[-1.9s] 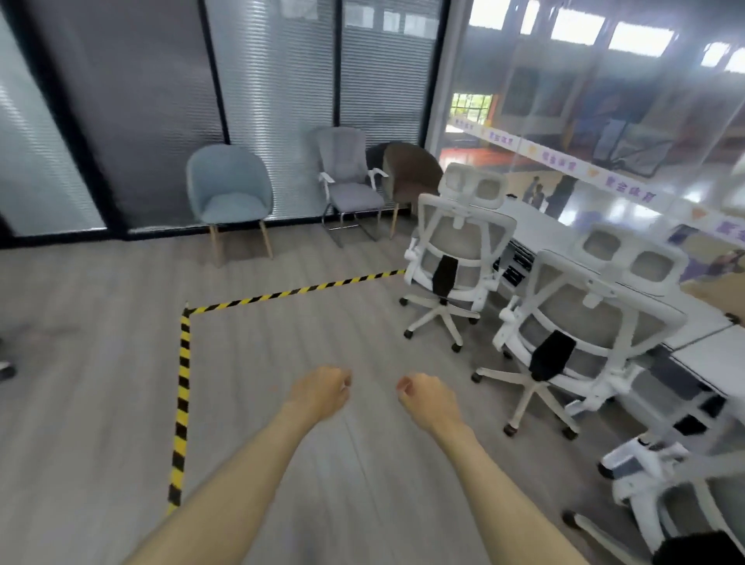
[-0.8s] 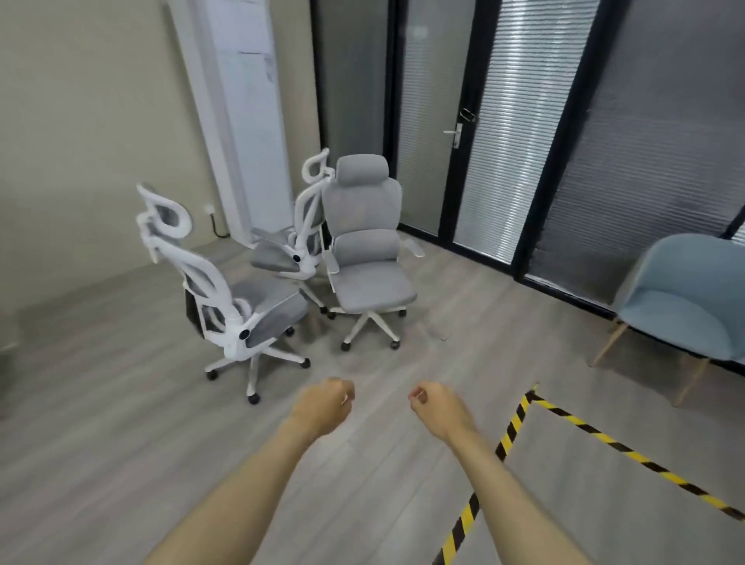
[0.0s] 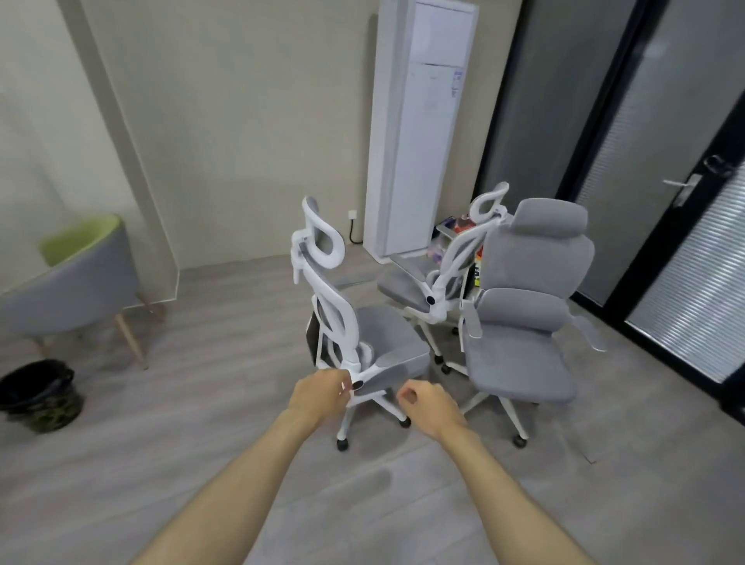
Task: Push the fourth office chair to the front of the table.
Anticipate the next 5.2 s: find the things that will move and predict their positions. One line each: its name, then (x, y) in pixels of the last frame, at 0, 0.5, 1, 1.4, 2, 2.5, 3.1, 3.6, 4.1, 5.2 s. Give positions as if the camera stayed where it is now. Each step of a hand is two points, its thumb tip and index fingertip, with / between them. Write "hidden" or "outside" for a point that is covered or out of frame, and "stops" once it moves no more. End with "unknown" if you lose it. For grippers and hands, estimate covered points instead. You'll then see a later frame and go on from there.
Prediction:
white office chair with grey mesh: (353, 332) (353, 332) (353, 332) (346, 342) (349, 344) (350, 375) (341, 447) (317, 545) outside outside
left hand: (344, 386)/(348, 387) (321, 280)/(325, 282) (317, 208)/(322, 210) (319, 205)/(321, 213) (322, 206)/(316, 222) (319, 240)/(321, 255) (256, 313)/(285, 318) (200, 397)/(232, 388) (172, 496)/(206, 496) outside
right hand: (405, 400)/(399, 403) (354, 289)/(350, 292) (341, 223)/(338, 222) (325, 216)/(323, 221) (319, 214)/(327, 229) (346, 259)/(337, 281) (267, 317)/(279, 327) (201, 441)/(203, 451) (161, 518)/outside unknown

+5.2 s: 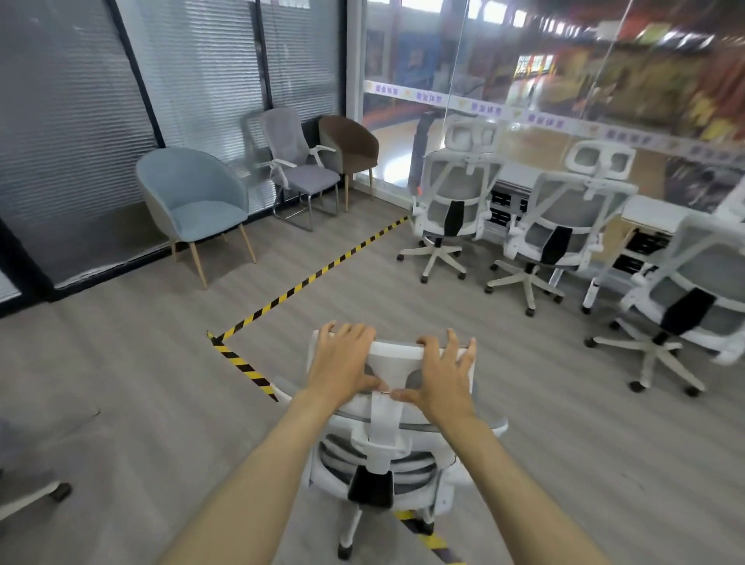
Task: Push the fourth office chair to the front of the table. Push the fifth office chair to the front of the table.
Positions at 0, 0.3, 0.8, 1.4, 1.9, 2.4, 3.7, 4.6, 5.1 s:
white office chair with grey mesh: (382, 443) (391, 389) (396, 322) (407, 277) (409, 252) (407, 237) (403, 234) (414, 227) (411, 228)
left hand: (389, 385)/(371, 348) (394, 311)/(385, 278) (405, 242)/(399, 220) (414, 195)/(411, 177) (411, 172)/(411, 157) (408, 159)/(409, 146) (395, 161)/(395, 132) (391, 157)/(396, 155) (368, 170)/(367, 173)
right hand: (390, 390)/(420, 342) (400, 322)/(425, 285) (406, 248)/(428, 223) (416, 201)/(433, 182) (412, 177)/(430, 161) (411, 164)/(427, 150) (412, 156)/(413, 142) (410, 169)/(410, 159) (396, 172)/(395, 176)

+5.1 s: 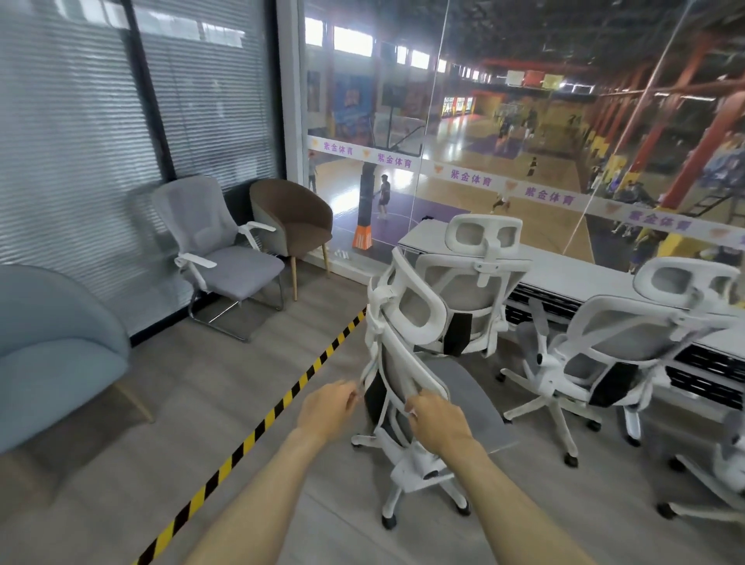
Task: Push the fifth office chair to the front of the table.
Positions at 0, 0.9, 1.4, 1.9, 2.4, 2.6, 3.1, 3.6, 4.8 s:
left hand: (350, 394)/(349, 403) outside unknown
right hand: (417, 407)/(412, 406) outside unknown

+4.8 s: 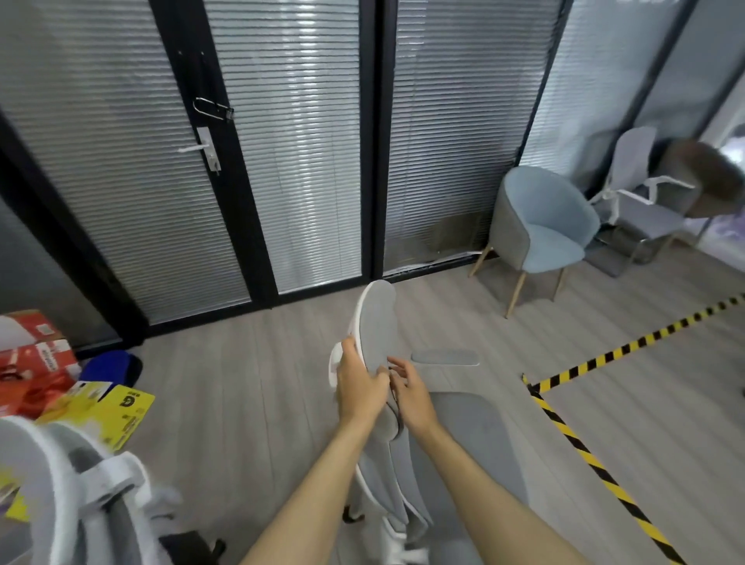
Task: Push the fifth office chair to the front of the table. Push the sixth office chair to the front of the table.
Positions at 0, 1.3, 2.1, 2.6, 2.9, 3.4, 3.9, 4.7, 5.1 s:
white office chair with grey mesh: (405, 448) (663, 471) outside outside outside outside outside outside outside
left hand: (382, 368)/(367, 345) outside outside outside outside outside outside outside outside
right hand: (391, 375)/(385, 363) outside outside outside outside outside outside outside outside

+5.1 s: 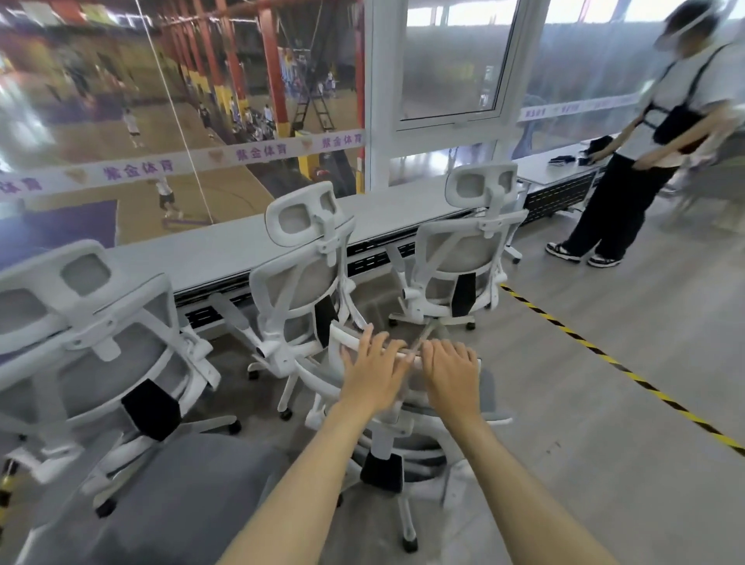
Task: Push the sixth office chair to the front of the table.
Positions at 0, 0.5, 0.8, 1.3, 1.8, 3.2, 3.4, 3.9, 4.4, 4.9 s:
white office chair with grey mesh: (396, 431) (504, 528) stops
left hand: (408, 353)/(404, 347) (491, 436)/(500, 426) outside unknown
right hand: (438, 361)/(433, 362) (506, 456)/(513, 439) outside unknown

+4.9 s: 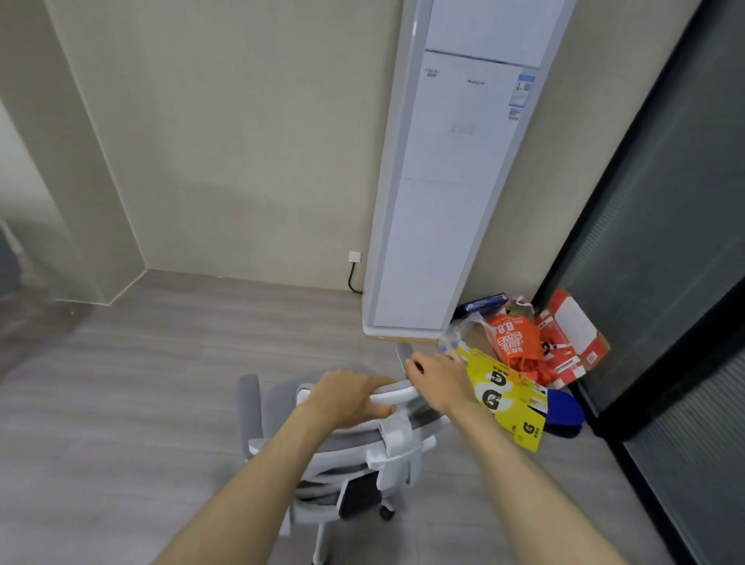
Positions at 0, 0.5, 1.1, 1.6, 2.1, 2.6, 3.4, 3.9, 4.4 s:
white office chair with grey mesh: (347, 454) (335, 475) (334, 543) outside outside outside hidden hidden hidden
left hand: (392, 405)/(397, 378) (343, 437)/(340, 415) (224, 492)/(199, 509) outside outside unknown
right hand: (415, 360)/(419, 377) (385, 398)/(385, 419) (266, 528)/(278, 560) outside unknown

